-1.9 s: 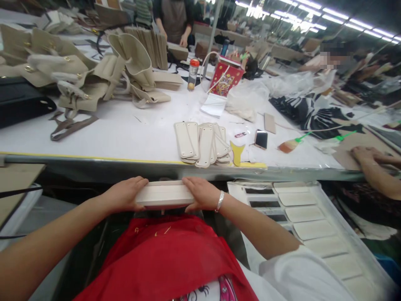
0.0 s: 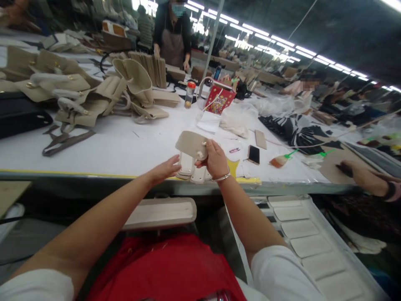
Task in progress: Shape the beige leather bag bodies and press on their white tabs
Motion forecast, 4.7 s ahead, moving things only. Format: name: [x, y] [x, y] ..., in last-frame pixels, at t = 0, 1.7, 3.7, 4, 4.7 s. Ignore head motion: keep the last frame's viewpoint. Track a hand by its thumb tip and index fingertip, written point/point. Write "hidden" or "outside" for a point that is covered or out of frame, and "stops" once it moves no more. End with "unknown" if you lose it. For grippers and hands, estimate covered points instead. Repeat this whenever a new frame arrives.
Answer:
beige oval base panel with studs: [193, 145] [158, 214] hidden hidden [165, 214]
right hand: [205, 143]/[200, 149] [200, 215]/[198, 218] [246, 187]/[244, 187] [235, 197]/[233, 197] [192, 207]/[195, 214]

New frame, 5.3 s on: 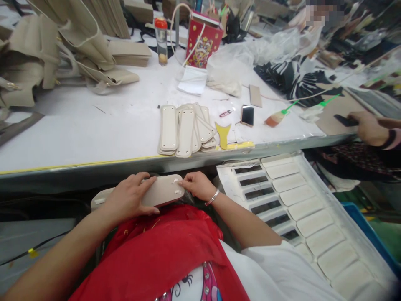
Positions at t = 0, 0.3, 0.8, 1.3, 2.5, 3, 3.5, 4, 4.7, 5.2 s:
beige oval base panel with studs: [149, 193] [136, 196] [137, 196] [137, 195] [137, 195] [136, 194] [135, 195] [134, 197] [130, 196] [131, 194]
left hand: [157, 208]/[155, 178] [174, 200]/[171, 176] [177, 198]/[173, 181] [177, 197]/[174, 181] [92, 210]/[90, 217] [93, 207]/[92, 218] [92, 206]/[91, 218] [93, 207]/[92, 219] [96, 206]/[95, 217] [95, 204]/[93, 216]
right hand: [178, 182]/[184, 189] [178, 182]/[185, 188] [178, 183]/[185, 187] [179, 183]/[186, 188] [172, 181]/[182, 189] [170, 181]/[181, 189] [169, 181]/[180, 189] [171, 183]/[182, 188] [131, 214]/[131, 181] [135, 210]/[134, 182]

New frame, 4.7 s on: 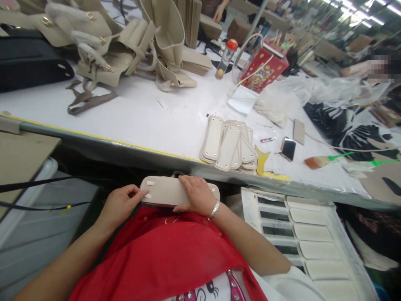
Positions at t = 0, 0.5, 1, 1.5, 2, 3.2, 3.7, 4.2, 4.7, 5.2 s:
left hand: [147, 191]/[140, 199] [147, 188]/[140, 198] [145, 190]/[137, 199] [143, 190]/[136, 199] [143, 189]/[134, 196] [144, 182]/[141, 188] [144, 181]/[140, 187] [144, 181]/[142, 176] [169, 206]/[170, 179] [170, 204]/[171, 180]
right hand: [174, 209]/[179, 178] [175, 207]/[178, 179] [158, 205]/[162, 180] [147, 206]/[155, 177] [147, 204]/[153, 177] [144, 202]/[150, 177] [144, 201]/[151, 177] [172, 208]/[174, 176] [180, 210]/[183, 179] [180, 209]/[182, 180]

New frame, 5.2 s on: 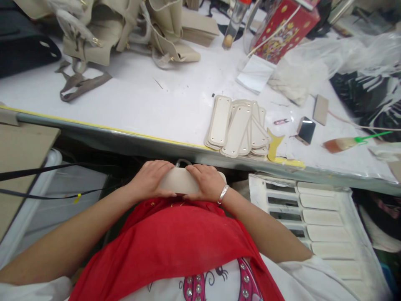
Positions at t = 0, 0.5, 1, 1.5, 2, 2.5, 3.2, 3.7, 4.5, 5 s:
beige leather bag body: hidden hidden hidden hidden hidden hidden [172, 171] [189, 167] [189, 167] hidden
beige oval base panel with studs: [180, 181] [180, 181] [178, 180] [186, 181] [187, 183] [183, 182] [196, 186] [191, 181] stops
left hand: [174, 193]/[174, 169] [166, 188]/[164, 163] [158, 187]/[150, 166] [161, 193]/[167, 163] [163, 198]/[168, 165] [154, 181]/[146, 176] [198, 189]/[189, 199] [170, 176]/[160, 179] [157, 183]/[154, 189] [152, 177]/[148, 187]
right hand: [184, 198]/[186, 168] [186, 201]/[186, 168] [180, 196]/[178, 168] [212, 199]/[209, 171] [209, 203]/[206, 170] [194, 201]/[194, 170] [196, 199]/[197, 169] [225, 186]/[222, 166] [227, 186]/[232, 192] [227, 179]/[231, 185]

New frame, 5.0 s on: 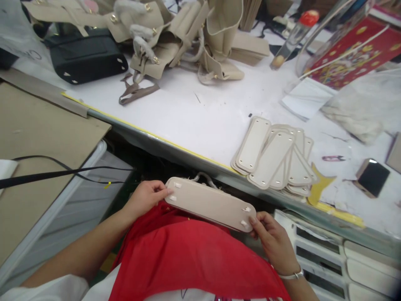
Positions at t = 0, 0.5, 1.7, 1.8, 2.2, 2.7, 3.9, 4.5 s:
left hand: [172, 190]/[166, 198] [169, 189]/[161, 196] [170, 193]/[159, 194] [170, 192]/[162, 187] [199, 219]/[207, 190] [197, 214]/[204, 189] [200, 216]/[207, 191] [201, 213]/[207, 188]

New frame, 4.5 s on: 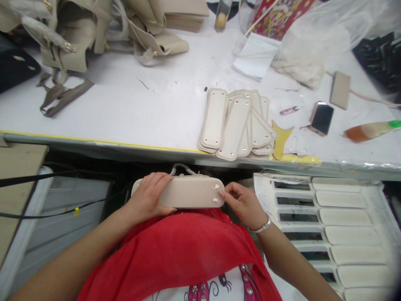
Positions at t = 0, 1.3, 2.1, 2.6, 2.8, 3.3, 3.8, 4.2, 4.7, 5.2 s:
beige oval base panel with studs: [180, 191] [180, 194] [175, 196] [176, 197] [176, 195] [173, 197] [174, 198] [174, 202] [171, 199] [173, 196]
left hand: [174, 206]/[174, 179] [190, 203]/[190, 180] [210, 203]/[213, 180] [212, 202]/[215, 182] [212, 202]/[215, 182] [215, 206]/[214, 180] [213, 214]/[220, 208] [134, 202]/[128, 188] [129, 201]/[132, 188] [129, 197]/[132, 187]
right hand: [221, 192]/[227, 200] [220, 192]/[227, 200] [221, 193]/[228, 200] [221, 193]/[228, 200] [221, 193]/[228, 199] [220, 193]/[228, 200] [220, 194]/[229, 197] [205, 197]/[214, 178] [143, 217]/[143, 184] [137, 211]/[140, 184]

